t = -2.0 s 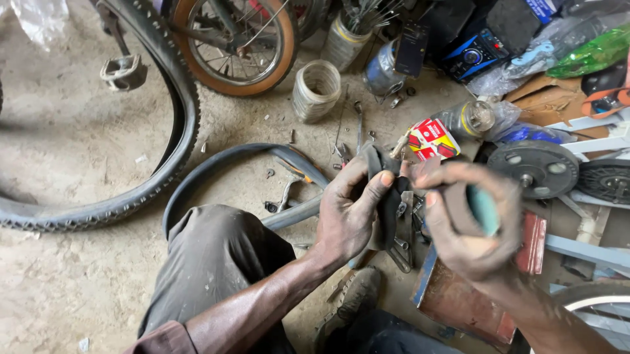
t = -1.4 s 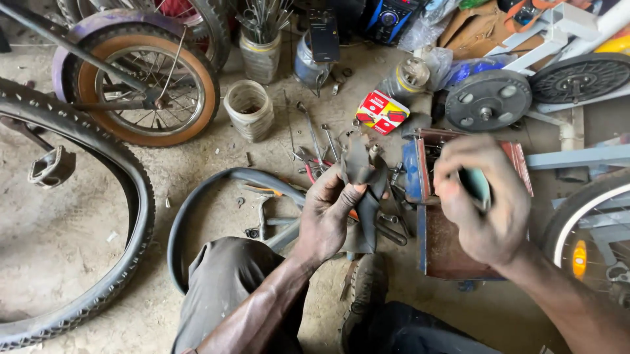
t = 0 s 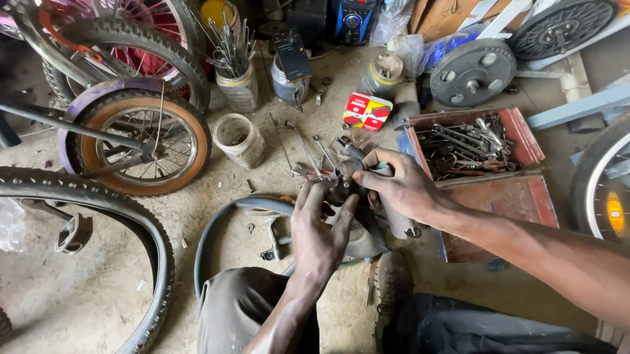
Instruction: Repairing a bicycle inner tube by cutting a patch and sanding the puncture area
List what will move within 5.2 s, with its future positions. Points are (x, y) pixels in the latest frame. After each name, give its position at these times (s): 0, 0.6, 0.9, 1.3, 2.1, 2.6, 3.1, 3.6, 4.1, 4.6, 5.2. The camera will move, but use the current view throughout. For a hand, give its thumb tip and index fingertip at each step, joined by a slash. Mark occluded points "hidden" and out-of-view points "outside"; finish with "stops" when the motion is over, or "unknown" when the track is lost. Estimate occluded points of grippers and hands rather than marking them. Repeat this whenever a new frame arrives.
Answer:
dark grey bicycle inner tube: (346, 192) (354, 193) (354, 194) (303, 196) (277, 241) (257, 330) (261, 343) (274, 319) (279, 311) (285, 300) (292, 294)
curled brown sandpaper with green backing: (396, 208) (371, 214) (368, 210) (388, 199) (374, 248) (323, 306) stops
red-handled scissors: hidden hidden hidden hidden hidden (380, 218) (342, 255) outside outside outside outside
left hand: (359, 196)/(342, 189) (366, 203)/(355, 197) (350, 194)/(340, 193) (296, 186)/(297, 184) (259, 238)/(252, 230) outside outside outside outside outside outside
right hand: (355, 174)/(357, 177) (356, 174)/(355, 172) (356, 177)/(356, 177) (354, 169)/(355, 169) (366, 217)/(356, 194) (380, 227)/(388, 218) (357, 278)/(339, 262) outside outside outside outside

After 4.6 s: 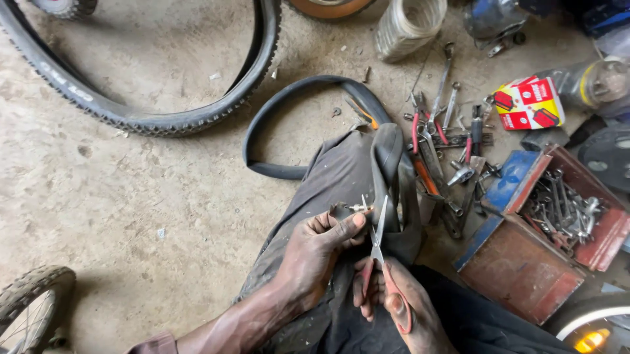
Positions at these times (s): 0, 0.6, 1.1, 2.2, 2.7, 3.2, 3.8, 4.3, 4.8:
dark grey bicycle inner tube: (389, 177) (396, 178) (397, 174) (402, 176) (401, 172) (401, 172) (401, 172) (512, 142) (563, 124)
red-handled scissors: (378, 256) (385, 251) (385, 249) (388, 246) (426, 238) (511, 204) (462, 197) (592, 177) outside
small dark rubber patch piece: (346, 213) (353, 222) (355, 224) (362, 231) (356, 230) (405, 273) hidden hidden hidden
left hand: (357, 220)/(340, 237) (365, 227)/(373, 228) (367, 231)/(376, 226) (373, 240)/(378, 230) (370, 238)/(363, 239) (421, 286)/(411, 277) (410, 231)/(398, 202) (526, 139)/(536, 144) (573, 112)/(576, 122)
right hand: (400, 294)/(356, 269) (398, 289)/(369, 265) (404, 285)/(366, 265) (404, 277)/(370, 269) (457, 278)/(403, 265) (484, 229)/(495, 204) (430, 231)/(439, 207) (540, 215)/(571, 175) outside

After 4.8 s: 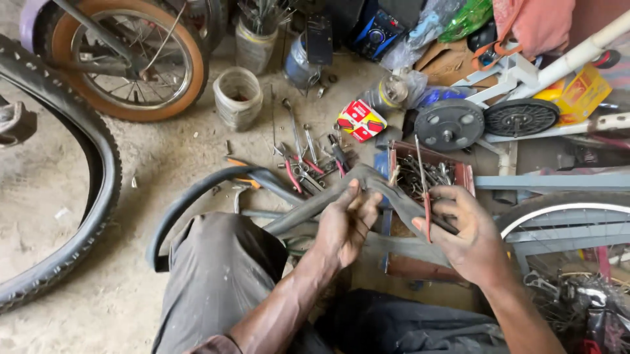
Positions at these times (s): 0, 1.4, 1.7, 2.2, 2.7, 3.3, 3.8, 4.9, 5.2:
red-handled scissors: (425, 192) (459, 202) (468, 203) (453, 208) (476, 194) (467, 191) (462, 200) (476, 195) (478, 196)
left hand: (355, 183)/(361, 188) (371, 199)/(366, 183) (375, 203)/(371, 181) (378, 210)/(366, 168) (382, 211)/(367, 168) (379, 204)/(369, 173) (374, 198)/(366, 171) (365, 189)/(358, 184) (367, 189)/(358, 183)
right hand: (416, 227)/(429, 195) (441, 237)/(468, 198) (444, 243)/(474, 202) (436, 241)/(464, 202) (449, 236)/(467, 199) (445, 233)/(466, 195) (445, 239)/(470, 201) (456, 238)/(475, 200) (458, 239)/(477, 201)

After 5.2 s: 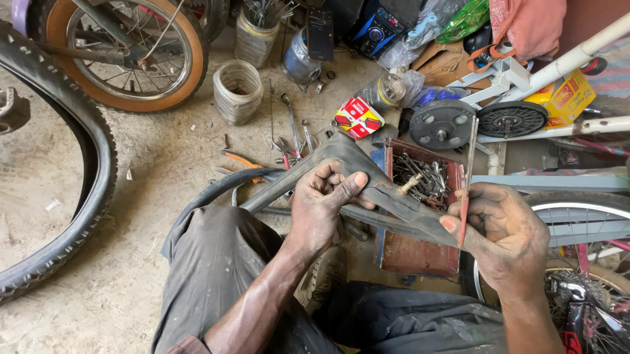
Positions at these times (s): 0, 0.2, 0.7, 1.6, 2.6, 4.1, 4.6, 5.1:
dark grey bicycle inner tube: (362, 169) (363, 169) (361, 167) (364, 168) (362, 171) (291, 190) (250, 226) (247, 285)
red-handled scissors: (467, 187) (466, 187) (465, 186) (472, 186) (446, 198) (386, 195) (355, 205) (391, 206)
left hand: (360, 182)/(351, 176) (359, 183)/(354, 176) (354, 177)/(347, 175) (358, 181)/(344, 185) (366, 190)/(368, 167) (269, 146)/(263, 123) (224, 176)/(219, 159) (138, 254)/(150, 168)
right hand: (448, 229)/(466, 192) (447, 228)/(467, 191) (444, 227)/(465, 188) (451, 226)/(469, 189) (429, 232)/(456, 197) (386, 219)/(387, 205) (358, 214)/(362, 207) (327, 210)/(330, 202)

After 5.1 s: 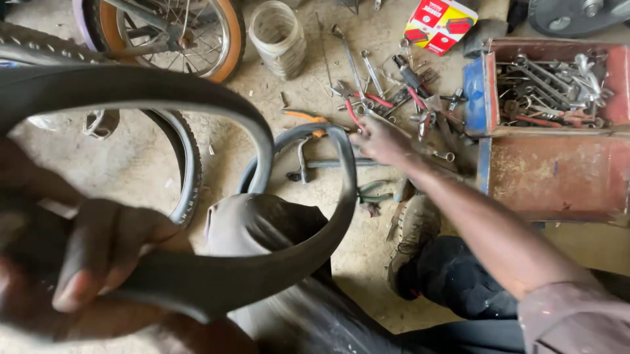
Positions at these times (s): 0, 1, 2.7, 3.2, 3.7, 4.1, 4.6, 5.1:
dark grey bicycle inner tube: (197, 280) (298, 131) hidden hidden (51, 267) (339, 118) (350, 125) (358, 109)
curled brown sandpaper with green backing: hidden hidden hidden hidden hidden (381, 137) (416, 118) (395, 116)
left hand: (3, 291)/outside (307, 139)/(293, 81) unknown
right hand: (355, 135)/(360, 124) (357, 177)/(368, 166) unknown

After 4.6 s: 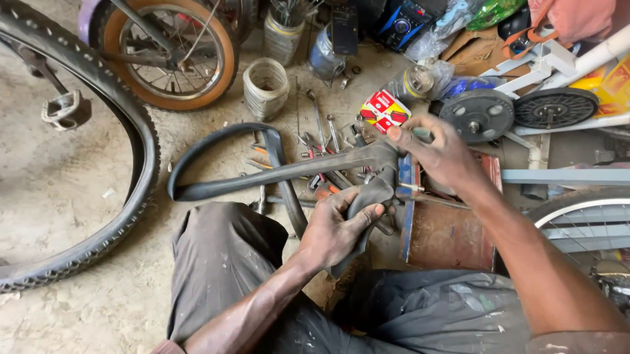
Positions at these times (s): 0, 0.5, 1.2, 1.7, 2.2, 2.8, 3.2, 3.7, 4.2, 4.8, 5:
dark grey bicycle inner tube: (382, 162) (388, 154) (378, 186) (383, 218) (373, 226) (421, 156) (423, 171) (403, 151) (406, 151) (412, 147) (412, 145)
curled brown sandpaper with green backing: (428, 157) (417, 156) (426, 153) (446, 200) (444, 186) (442, 160) (450, 157) (443, 148) (459, 138) (466, 135) (463, 134)
left hand: (385, 211)/(384, 208) (392, 212)/(389, 198) (394, 217)/(396, 200) (409, 262)/(407, 237) (408, 277)/(413, 251) (395, 228)/(402, 204) (393, 221)/(414, 218) (371, 208)/(388, 209) (392, 215)/(391, 200) (392, 216)/(399, 200) (392, 218)/(400, 202)
right hand: (388, 136)/(395, 141) (390, 134)/(393, 120) (398, 149)/(404, 153) (405, 233)/(408, 216) (390, 252)/(402, 231) (433, 126)/(424, 113) (437, 129)/(445, 112) (437, 123)/(464, 112) (445, 118)/(475, 103) (452, 115)/(480, 97) (452, 116)/(478, 97)

